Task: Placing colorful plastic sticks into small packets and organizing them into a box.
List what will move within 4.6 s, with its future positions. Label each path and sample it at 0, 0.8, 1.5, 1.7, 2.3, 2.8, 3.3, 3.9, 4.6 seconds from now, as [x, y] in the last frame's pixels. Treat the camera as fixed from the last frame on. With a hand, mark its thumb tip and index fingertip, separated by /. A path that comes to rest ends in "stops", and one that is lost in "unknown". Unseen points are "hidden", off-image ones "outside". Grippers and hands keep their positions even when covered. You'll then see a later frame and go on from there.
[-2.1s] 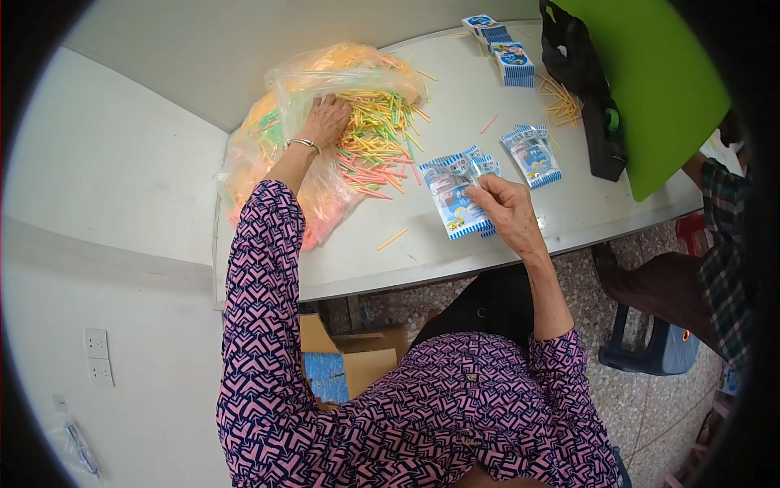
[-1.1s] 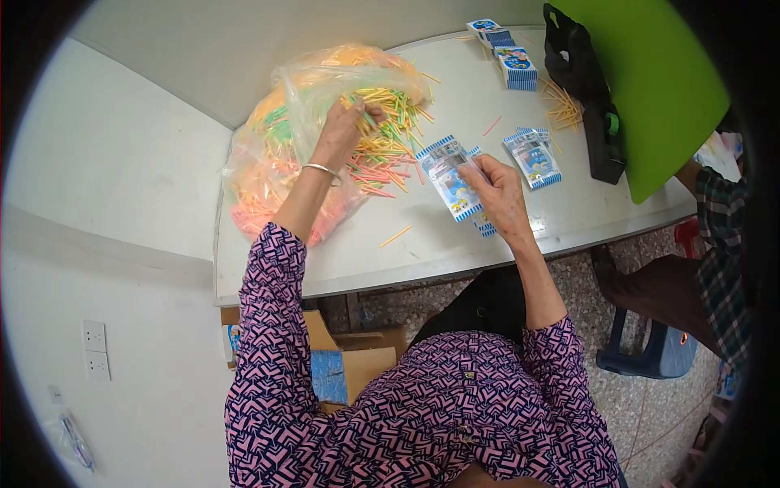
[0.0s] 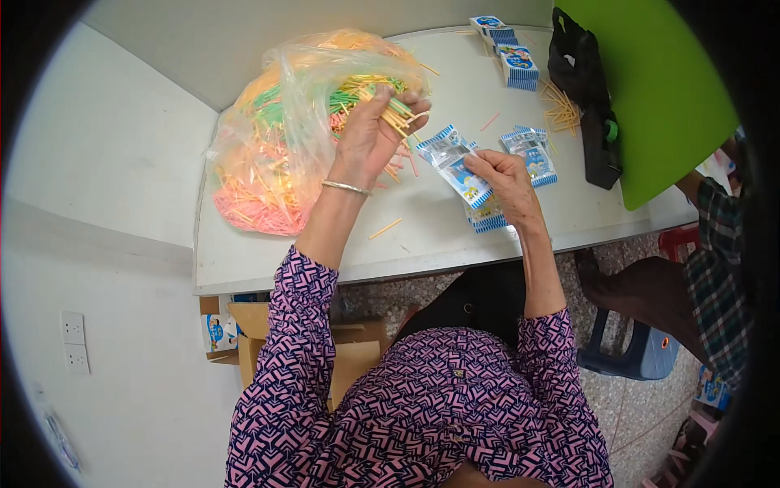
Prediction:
blue-striped plastic packet: [456, 167] [460, 187] [468, 194] [469, 189] [497, 183] [490, 177] [485, 183] stops
blue-striped plastic packet: [530, 156] [530, 156] [530, 156] [530, 156] [530, 156] [530, 156] [524, 149] [479, 192] [466, 184]
bunch of yellow and green sticks: [399, 115] [423, 137] [441, 145] [462, 188] [486, 192] [481, 185] [479, 195] hidden hidden
left hand: [383, 86]/[397, 91] [424, 111]/[452, 126] [447, 136]/[459, 134] [458, 155]/[459, 138] [493, 168]/[494, 141] [489, 167]/[486, 148] [494, 144]/[480, 120] [473, 176]/[474, 171] [441, 153]/[442, 153]
right hand: [468, 161]/[461, 166] [470, 179]/[462, 182] [474, 182]/[464, 179] [472, 177]/[462, 167] [495, 188]/[488, 189] [534, 159]/[542, 151] [542, 154]/[548, 145] [489, 190]/[488, 190] [479, 183]/[488, 195]

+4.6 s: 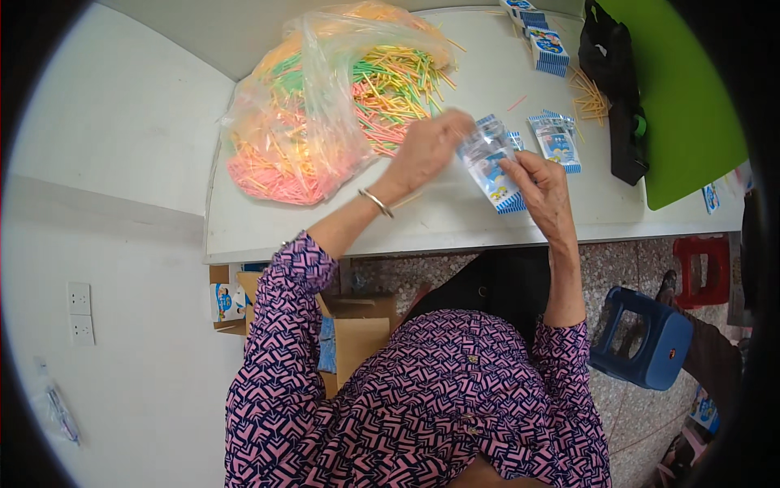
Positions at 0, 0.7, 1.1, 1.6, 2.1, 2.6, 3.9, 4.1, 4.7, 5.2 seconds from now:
blue-striped plastic packet: [492, 162] [491, 165] [489, 167] [497, 166] [465, 150] [476, 170] [475, 189] [477, 190] [480, 186] [482, 192]
bunch of pink, yellow and green sticks: hidden hidden hidden hidden [380, 84] [421, 87] [431, 107] [433, 115] [442, 126] [446, 141]
left hand: [467, 128]/[468, 129] [326, 143]/[328, 138] [374, 141]/[373, 136] [386, 133]/[380, 124] [385, 68]/[400, 84] [429, 69]/[457, 101] [441, 98]/[463, 128] [445, 109]/[454, 124] [460, 125]/[465, 136] [465, 140]/[480, 150]
right hand: [505, 163]/[514, 176] [505, 166]/[518, 182] [505, 169]/[516, 185] [509, 168]/[522, 185] [480, 155]/[481, 168] [489, 171]/[484, 174] [489, 193]/[479, 191] [491, 191]/[479, 187] [490, 187]/[482, 195] [490, 190]/[480, 194]

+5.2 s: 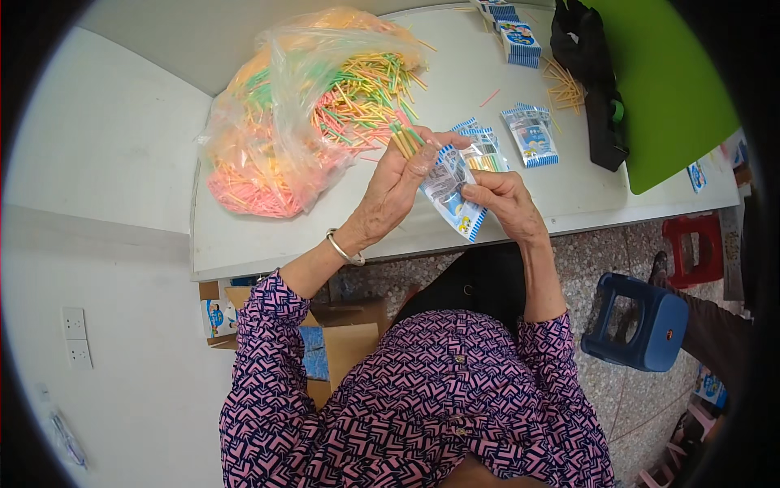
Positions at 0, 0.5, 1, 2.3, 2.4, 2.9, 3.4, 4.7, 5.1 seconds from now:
blue-striped plastic packet: [453, 192] [414, 138] [369, 116] [410, 115] [420, 116] [490, 100] [479, 104] [446, 155] [440, 166]
bunch of pink, yellow and green sticks: [412, 144] [374, 109] [343, 94] [413, 122] [423, 122] [491, 107] [480, 110] [449, 161] [443, 172]
small bunch of pink and yellow sticks: hidden hidden hidden hidden hidden hidden hidden [396, 88] [410, 112]
left hand: [431, 141]/[448, 149] [381, 100]/[403, 107] [361, 113]/[350, 88] [408, 105]/[404, 71] [418, 104]/[414, 70] [391, 154]/[401, 142] [381, 146]/[389, 138] [395, 82]/[376, 46] [413, 110]/[398, 72]
right hand: [463, 188]/[454, 193] [427, 141]/[427, 152] [381, 111]/[373, 116] [414, 131]/[411, 127] [422, 133]/[417, 127] [491, 114]/[485, 110] [482, 118]/[473, 115] [458, 160]/[451, 168] [454, 169]/[445, 175]

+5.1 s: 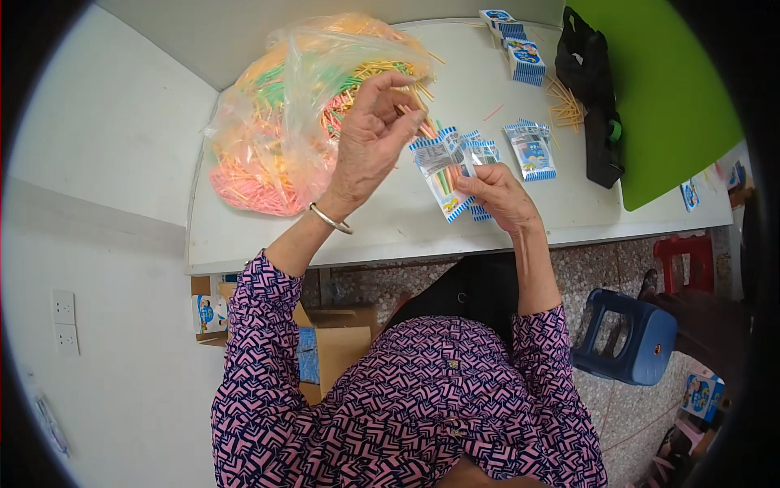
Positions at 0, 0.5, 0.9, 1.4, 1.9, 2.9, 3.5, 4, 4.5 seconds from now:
blue-striped plastic packet: [445, 174] [448, 171] [458, 176] [472, 168] [491, 174] hidden [471, 175] stops
blue-striped plastic packet: [531, 151] [531, 151] [531, 151] [531, 151] [531, 151] [468, 174] [445, 203] [475, 185] [491, 187]
bunch of pink, yellow and green sticks: [446, 181] [447, 176] [453, 180] [464, 175] [483, 180] hidden hidden hidden hidden
small bunch of pink and yellow sticks: [422, 121] [434, 150] hidden hidden hidden hidden hidden hidden hidden
left hand: [424, 119]/[413, 82] [425, 124]/[430, 127] [439, 133]/[446, 133] [458, 158]/[457, 148] [478, 172]/[474, 148] [461, 145]/[457, 126] [425, 182]/[425, 176] [389, 135]/[385, 113] [386, 136]/[395, 115]
right hand: [457, 178]/[448, 184] [457, 177]/[445, 174] [464, 172]/[448, 172] [474, 165]/[460, 163] [541, 145]/[553, 139] [485, 164]/[486, 158] [454, 191]/[457, 189] [490, 177]/[493, 185] [507, 178]/[508, 190]

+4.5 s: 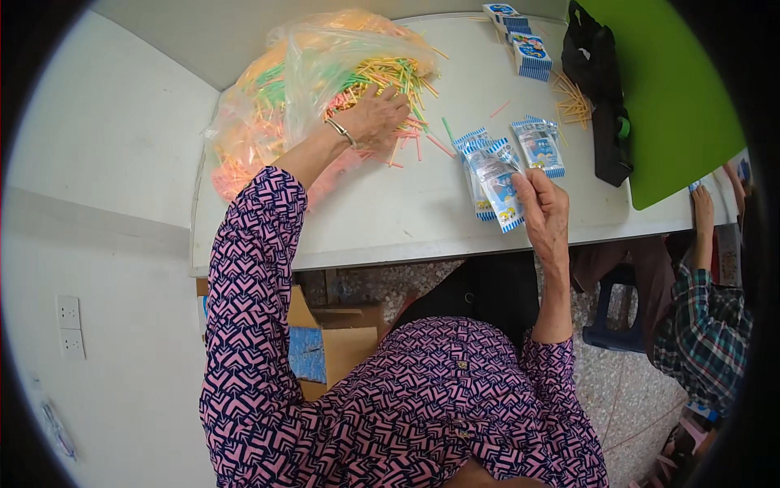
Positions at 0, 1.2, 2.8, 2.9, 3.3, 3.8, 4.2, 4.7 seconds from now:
blue-striped plastic packet: [500, 187] [430, 114] [410, 162] [410, 163] [413, 165] [410, 174] [407, 182] [416, 181]
bunch of pink, yellow and green sticks: hidden [355, 100] [358, 98] [359, 100] [373, 117] [364, 123] [353, 113] [376, 136]
left hand: [391, 133]/[400, 112] [360, 86]/[369, 87] [342, 74]/[360, 80] [345, 76]/[362, 81] [361, 96]/[383, 102] [353, 101]/[374, 108] [331, 89]/[352, 90] [358, 106]/[390, 119]
right hand: [516, 177]/[517, 190] [438, 118]/[428, 123] [421, 161]/[412, 162] [421, 162]/[412, 164] [424, 164]/[415, 164] [423, 170]/[417, 174] [420, 177]/[417, 186] [429, 175]/[421, 181]

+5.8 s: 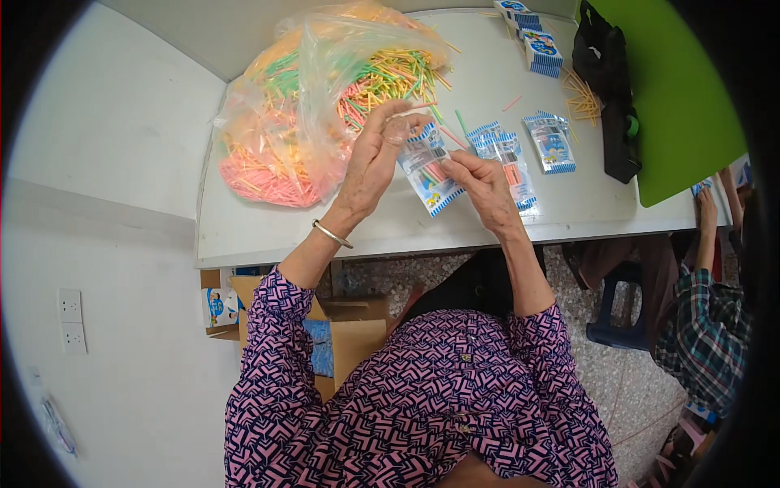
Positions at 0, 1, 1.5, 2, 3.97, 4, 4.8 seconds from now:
blue-striped plastic packet: [430, 170] [421, 149] [427, 141] [445, 150] [498, 185] stops
stack of filled blue-striped packets: [506, 168] [506, 168] [506, 168] [506, 168] [490, 166] [490, 166] [495, 170]
bunch of pink, yellow and green sticks: [431, 173] [426, 151] [432, 149] [448, 163] hidden hidden hidden
left hand: [407, 123]/[420, 110] [394, 84]/[389, 66] [421, 126]/[415, 104] [443, 142]/[431, 114] [504, 183]/[466, 126] [503, 184]/[466, 125] [496, 205]/[479, 150]
right hand: [445, 166]/[433, 162] [438, 146]/[431, 135] [446, 143]/[433, 132] [454, 152]/[455, 166] [505, 174]/[516, 138] [505, 174]/[514, 138] [496, 204]/[505, 166]

